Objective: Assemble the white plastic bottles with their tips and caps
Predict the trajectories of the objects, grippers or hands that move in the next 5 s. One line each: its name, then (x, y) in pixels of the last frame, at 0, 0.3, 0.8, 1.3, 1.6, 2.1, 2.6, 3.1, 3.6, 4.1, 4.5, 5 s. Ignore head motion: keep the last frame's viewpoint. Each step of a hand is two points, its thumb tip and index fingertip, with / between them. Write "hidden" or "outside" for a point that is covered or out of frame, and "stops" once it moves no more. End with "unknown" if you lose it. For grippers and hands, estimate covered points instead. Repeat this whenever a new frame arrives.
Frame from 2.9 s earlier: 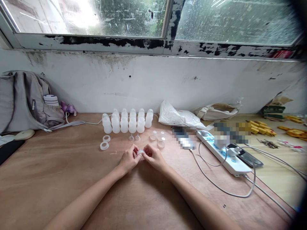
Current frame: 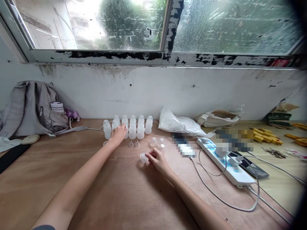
white screw ring with clear tip: (143, 158) (144, 157) (144, 157) (145, 150) (144, 151) (143, 153) (142, 153) (143, 156) (143, 158) (144, 156) (145, 157) (143, 155)
white plastic bottle: (125, 130) (123, 137) (127, 148) (132, 153) (132, 154) (131, 156) (131, 156) (132, 157) (132, 160) (133, 159) (134, 160) (132, 158)
left hand: (127, 129)/(125, 128) (125, 136)/(123, 136) (132, 152)/(123, 138) (134, 159)/(132, 147) (133, 159)/(133, 151) (133, 160)/(133, 153) (133, 160)/(133, 154) (134, 162)/(134, 155) (134, 166)/(135, 156) (133, 164)/(135, 153) (134, 166)/(136, 155) (135, 163)/(134, 153)
right hand: (146, 154)/(150, 156) (147, 153)/(150, 156) (147, 153)/(151, 155) (151, 149)/(151, 149) (149, 151)/(149, 150) (148, 151)/(148, 151) (149, 151)/(149, 153) (144, 158)/(143, 152) (145, 156)/(145, 157) (147, 154)/(147, 155) (147, 153)/(151, 160) (144, 158)/(143, 152)

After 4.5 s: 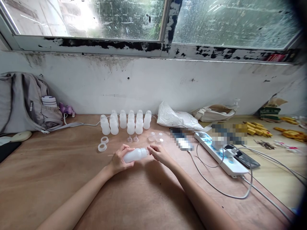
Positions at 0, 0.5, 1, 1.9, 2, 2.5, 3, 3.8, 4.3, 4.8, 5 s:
white screw ring with clear tip: (144, 152) (142, 150) (151, 156) (138, 145) (137, 144) (139, 147) (138, 149) (143, 156) (146, 167) (146, 165) (146, 155)
white plastic bottle: (133, 155) (132, 153) (143, 168) (131, 151) (130, 151) (129, 153) (129, 154) (132, 159) (133, 169) (135, 168) (135, 159)
clear plastic cap: (160, 142) (160, 142) (160, 142) (160, 142) (160, 142) (157, 139) (149, 145) (148, 156) (150, 167) (149, 165) (150, 154)
left hand: (134, 161)/(135, 149) (134, 158)/(133, 148) (146, 168)/(150, 169) (134, 157)/(131, 148) (134, 157)/(130, 147) (132, 157)/(129, 149) (132, 159)/(130, 151) (133, 165)/(133, 153) (133, 175)/(136, 162) (135, 174)/(137, 162) (136, 164)/(136, 152)
right hand: (147, 147)/(151, 154) (144, 153)/(143, 147) (146, 150)/(146, 151) (151, 138)/(150, 139) (158, 139)/(158, 138) (159, 142)/(159, 137) (155, 145)/(153, 139) (148, 148)/(153, 159) (148, 155)/(150, 167) (149, 154)/(148, 165) (149, 149)/(146, 153)

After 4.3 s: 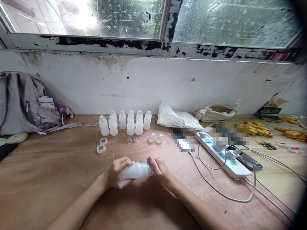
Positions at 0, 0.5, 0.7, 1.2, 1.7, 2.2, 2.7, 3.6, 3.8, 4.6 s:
white screw ring with clear tip: (146, 169) (146, 168) (147, 157) (129, 127) (122, 118) stops
white plastic bottle: (133, 171) (134, 170) (135, 161) (125, 137) (121, 127) stops
clear plastic cap: (151, 169) (149, 167) (150, 156) (130, 124) (122, 115) stops
white screw ring: (100, 150) (100, 150) (100, 150) (100, 150) (99, 145) (99, 145) (112, 148) (132, 158) (134, 159) (140, 159)
clear silicone tip: (136, 140) (136, 140) (136, 140) (136, 140) (136, 140) (136, 140) (136, 140) (140, 157) (137, 159) (141, 159)
left hand: (133, 178)/(136, 165) (135, 177)/(137, 165) (135, 166)/(136, 154) (108, 143)/(109, 140) (105, 144)/(103, 140) (105, 145)/(103, 140) (115, 144)/(117, 141) (135, 163)/(132, 154) (136, 164)/(134, 155) (137, 162)/(138, 156)
right hand: (148, 158)/(150, 170) (150, 156)/(148, 167) (150, 151)/(146, 154) (128, 130)/(128, 121) (119, 121)/(120, 116) (124, 121)/(125, 116) (136, 141)/(137, 139) (143, 160)/(139, 154) (140, 164)/(136, 156) (140, 158)/(140, 158)

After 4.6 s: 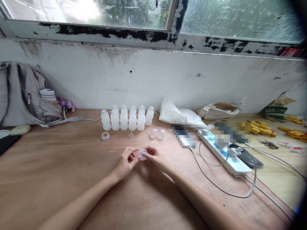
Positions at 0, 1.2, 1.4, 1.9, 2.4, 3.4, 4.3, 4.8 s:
white screw ring: (142, 154) (139, 143) (139, 144) (139, 147) (139, 149) (139, 145) (140, 147) (145, 142)
clear silicone tip: (142, 154) (138, 142) (139, 143) (138, 145) (138, 146) (139, 144) (139, 145) (144, 139)
left hand: (139, 157)/(140, 151) (139, 144)/(138, 143) (139, 146)/(139, 143) (138, 147)/(137, 145) (138, 145)/(137, 147) (138, 147)/(137, 144) (139, 147)/(138, 145) (135, 123)/(134, 117)
right hand: (142, 153)/(142, 152) (141, 144)/(140, 142) (141, 144)/(141, 143) (139, 145)/(141, 146) (140, 145)/(141, 148) (141, 147)/(142, 145) (141, 145)/(143, 146) (146, 141)/(147, 141)

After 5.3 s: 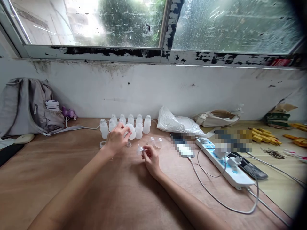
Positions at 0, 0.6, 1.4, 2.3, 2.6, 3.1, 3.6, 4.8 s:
white screw ring: (141, 151) (141, 148) (136, 149) (140, 156) stops
clear silicone tip: (139, 146) (141, 143) (138, 145) (143, 153) stops
white plastic bottle: (130, 132) (133, 155) hidden (128, 166) stops
left hand: (130, 133)/(129, 133) (139, 162)/(132, 144) unknown
right hand: (142, 150)/(143, 149) (143, 148)/(146, 146) (138, 152)/(141, 144) (144, 162)/(139, 151) (144, 162)/(140, 153) (141, 161)/(142, 158) (143, 152)/(145, 155) (145, 154)/(146, 155)

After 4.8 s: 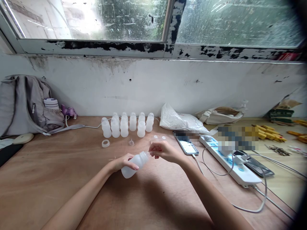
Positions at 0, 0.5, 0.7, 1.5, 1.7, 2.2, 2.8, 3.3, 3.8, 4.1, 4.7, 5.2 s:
white screw ring: (144, 157) (144, 151) (146, 151) (151, 156) (150, 155) (151, 156) (140, 148) (139, 146) (143, 147) (144, 147) (145, 150) (147, 165)
clear silicone tip: (148, 153) (146, 146) (149, 147) (153, 151) (152, 151) (153, 150) (141, 143) (140, 141) (147, 143) (147, 144) (149, 148) (152, 166)
white plastic bottle: (132, 166) (135, 165) (140, 167) (143, 176) (144, 171) (146, 176) (138, 161) (135, 158) (134, 156) (134, 156) (134, 157) (135, 165)
clear plastic cap: (154, 139) (154, 139) (154, 139) (154, 139) (154, 139) (154, 139) (154, 139) (153, 143) (151, 137) (149, 143) (150, 148) (152, 166)
left hand: (138, 169)/(140, 167) (139, 164)/(144, 163) (147, 167)/(147, 162) (149, 171)/(154, 172) (154, 174)/(154, 166) (154, 174)/(155, 175) (146, 161)/(142, 153) (139, 153)/(139, 148) (137, 153)/(135, 148) (137, 153)/(136, 149) (137, 155)/(138, 151) (132, 152)/(137, 157)
right hand: (150, 154)/(151, 154) (149, 151)/(144, 146) (145, 150)/(142, 147) (145, 153)/(139, 151) (143, 152)/(142, 152) (145, 153)/(145, 153) (147, 148)/(144, 140) (154, 145)/(151, 141) (157, 136)/(154, 132) (153, 141)/(150, 137) (152, 145)/(151, 145) (146, 154)/(144, 159)

